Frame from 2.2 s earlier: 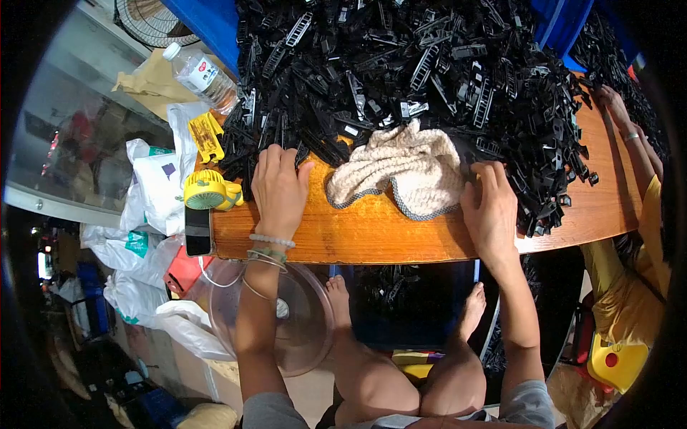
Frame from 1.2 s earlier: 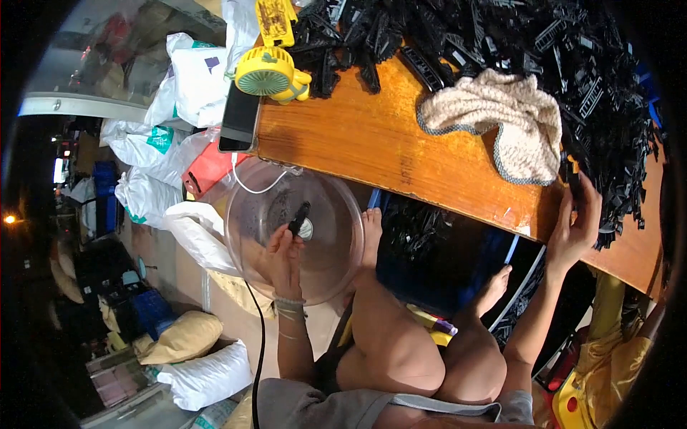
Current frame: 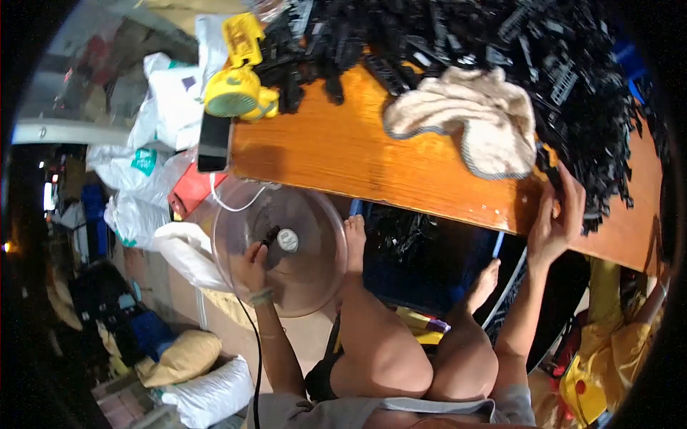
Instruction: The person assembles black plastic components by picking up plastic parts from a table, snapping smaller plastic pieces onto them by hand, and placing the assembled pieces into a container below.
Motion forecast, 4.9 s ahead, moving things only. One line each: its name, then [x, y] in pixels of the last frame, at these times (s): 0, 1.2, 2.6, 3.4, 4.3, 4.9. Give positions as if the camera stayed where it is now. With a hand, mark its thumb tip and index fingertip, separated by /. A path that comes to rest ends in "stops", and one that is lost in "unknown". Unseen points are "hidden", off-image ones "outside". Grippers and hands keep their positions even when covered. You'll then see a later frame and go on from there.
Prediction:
long black plastic ladder part: hidden hidden [306, 241] [476, 199] hidden hidden
small black plastic cab piece: [550, 172] hidden hidden [516, 207] hidden hidden
left hand: [263, 258]/[259, 254] [347, 101]/[343, 93] [295, 254]/[297, 249] [456, 197]/[465, 183] [296, 102]/[286, 89] [310, 149]/[312, 129]
right hand: [552, 182]/[560, 160] [536, 172]/[548, 153] [566, 169]/[572, 152] [497, 220]/[505, 197] [572, 214]/[578, 196] [559, 222]/[565, 204]

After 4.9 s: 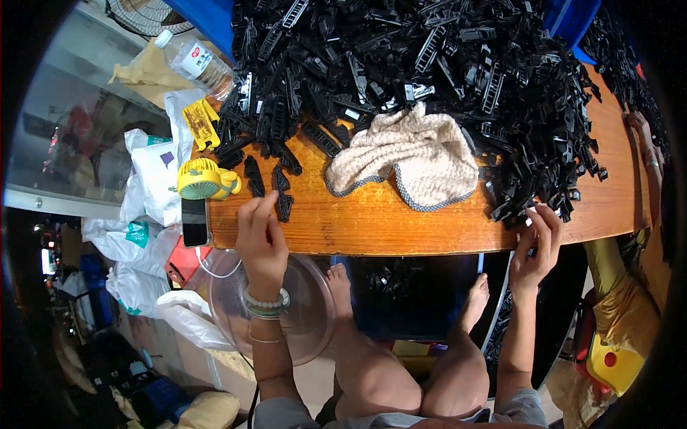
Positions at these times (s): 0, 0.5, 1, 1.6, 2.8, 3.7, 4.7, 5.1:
long black plastic ladder part: [282, 193] [313, 203] [317, 210] [274, 301] [425, 229] hidden hidden hidden
long black plastic ladder part: [253, 175] [253, 175] [253, 175] [253, 175] [253, 175] [250, 176] [302, 293] [348, 219]
small black plastic cab piece: hidden hidden hidden hidden hidden hidden [498, 211] [473, 223]
left hand: [278, 213]/[275, 196] [294, 209]/[297, 191] [308, 227]/[295, 213] [283, 309]/[273, 303] [410, 237]/[412, 219] [255, 186]/[248, 179] [306, 292]/[295, 285] [351, 220]/[350, 198]
right hand: [529, 224]/[529, 206] [519, 225]/[520, 216] [515, 226]/[519, 217] [523, 218]/[523, 209] [447, 241]/[445, 220] [511, 222]/[511, 205] [493, 221]/[498, 210] [472, 234]/[482, 213]

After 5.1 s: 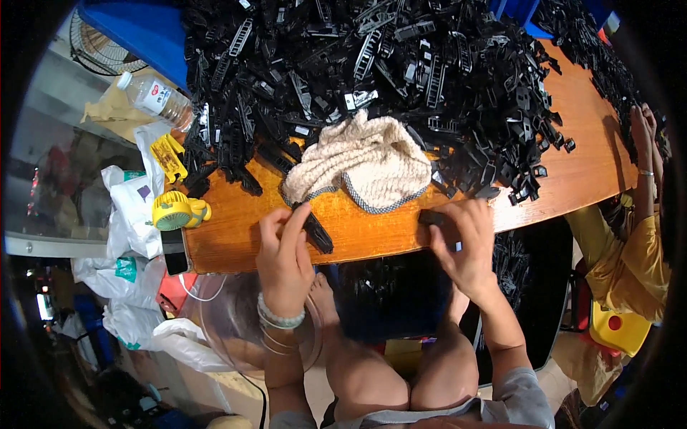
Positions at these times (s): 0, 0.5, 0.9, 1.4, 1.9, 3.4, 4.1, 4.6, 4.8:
long black plastic ladder part: [315, 231] [377, 237] [380, 233] [381, 266] hidden hidden hidden hidden hidden
long black plastic ladder part: hidden hidden hidden hidden hidden hidden [328, 218] [349, 242] [342, 265]
small black plastic cab piece: [433, 218] [406, 237] [402, 234] [397, 263] hidden hidden hidden hidden hidden
small yellow handheld fan: [177, 211] [177, 211] [177, 211] [177, 211] [177, 211] [197, 219] [182, 221] stops
left hand: [313, 232]/[308, 211] [359, 242]/[356, 224] [363, 242]/[363, 225] [360, 244]/[346, 215] [212, 104]/[195, 106] [196, 143]/[194, 146] [297, 221]/[293, 216] [354, 252]/[342, 213] [341, 274]/[317, 238]
right hand: [435, 228]/[440, 206] [412, 248]/[412, 227] [413, 247]/[410, 224] [412, 265]/[409, 241] [391, 255]/[391, 236] [317, 261]/[317, 226] [398, 228]/[394, 214] [373, 257]/[376, 232] [368, 281]/[375, 268]

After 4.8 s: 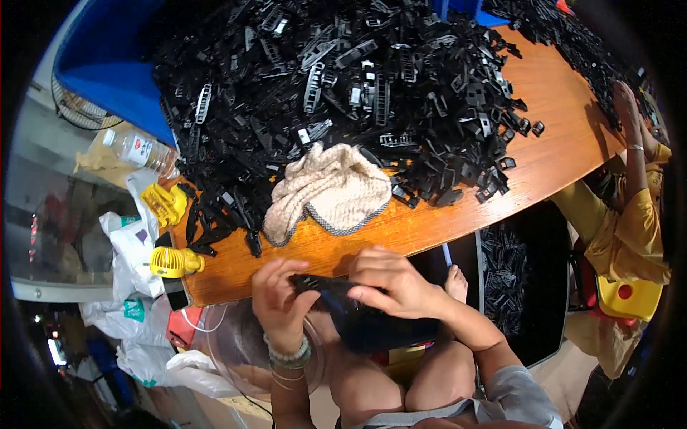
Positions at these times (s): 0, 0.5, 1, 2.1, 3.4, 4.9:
long black plastic ladder part: [321, 284] [365, 252] [355, 244] hidden hidden hidden
long black plastic ladder part: hidden hidden hidden hidden [277, 354] [358, 251]
small black plastic cab piece: hidden [408, 191] [374, 235] hidden hidden hidden
left hand: [321, 292]/[294, 262] [353, 264]/[347, 249] [356, 253]/[350, 238] [257, 244]/[245, 244] [268, 359]/[267, 361] [356, 260]/[354, 246]
right hand: [348, 295]/[354, 282] [410, 203]/[414, 189] [375, 247]/[371, 224] [447, 227]/[445, 210] [460, 202]/[447, 186] [383, 257]/[380, 238]

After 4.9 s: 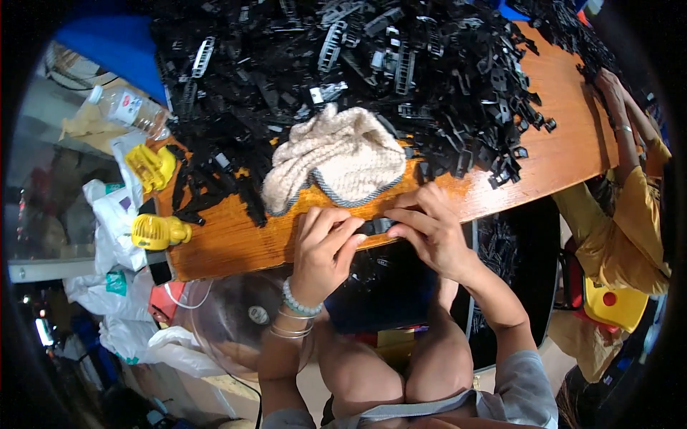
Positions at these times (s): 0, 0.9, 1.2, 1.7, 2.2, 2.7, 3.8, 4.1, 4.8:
long black plastic ladder part: hidden [305, 253] [306, 262] [268, 326] [367, 217] [361, 219] hidden hidden hidden
long black plastic ladder part: hidden hidden hidden hidden hidden hidden [255, 190] [252, 213] [264, 297]
small black plastic cab piece: hidden [411, 193] [412, 196] [413, 201] [414, 206] [374, 219] hidden hidden hidden
left hand: [362, 237]/[362, 222] [293, 261]/[293, 247] [294, 277]/[290, 261] [272, 334]/[262, 330] [355, 225]/[354, 206] [353, 223]/[351, 211] [250, 197]/[248, 196] [241, 222]/[243, 215] [269, 307]/[258, 307]
right hand: [392, 236]/[391, 216] [422, 203]/[424, 192] [424, 199]/[416, 183] [439, 185]/[424, 170] [414, 218]/[414, 193] [385, 228]/[382, 206] [416, 198]/[414, 179] [426, 197]/[414, 176] [436, 184]/[424, 168]

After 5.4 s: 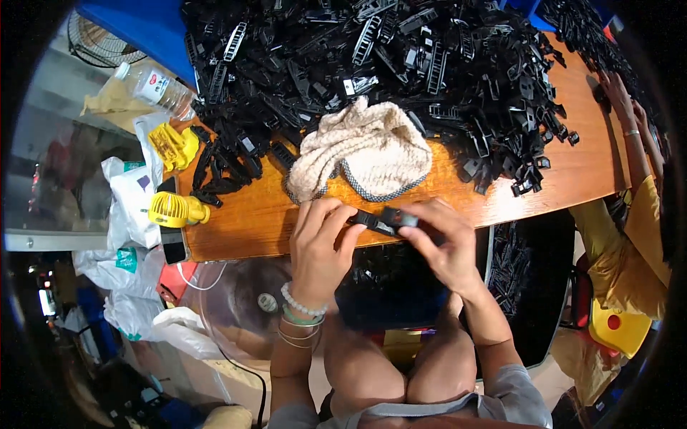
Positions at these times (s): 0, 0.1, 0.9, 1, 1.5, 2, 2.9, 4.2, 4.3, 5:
long black plastic ladder part: [283, 157] [283, 157] hidden hidden hidden hidden [262, 292] [386, 215] [380, 211] [368, 238]
small black plastic cab piece: hidden hidden hidden hidden hidden hidden hidden [442, 189] [440, 191] [386, 237]
left hand: [350, 225]/[347, 208] [357, 224]/[351, 209] [334, 228]/[323, 202] [339, 223]/[327, 198] [333, 224]/[325, 205] [277, 167]/[287, 148] [271, 305]/[261, 299] [371, 218]/[376, 197] [366, 215]/[370, 192] [376, 250]/[372, 216]
right hand: [409, 226]/[411, 202] [401, 239]/[403, 214] [386, 290]/[389, 283] [403, 285]/[402, 285] [426, 254]/[415, 239] [420, 141]/[409, 122] [473, 154]/[471, 130] [439, 199]/[451, 180] [439, 198]/[451, 180] [396, 246]/[396, 223]

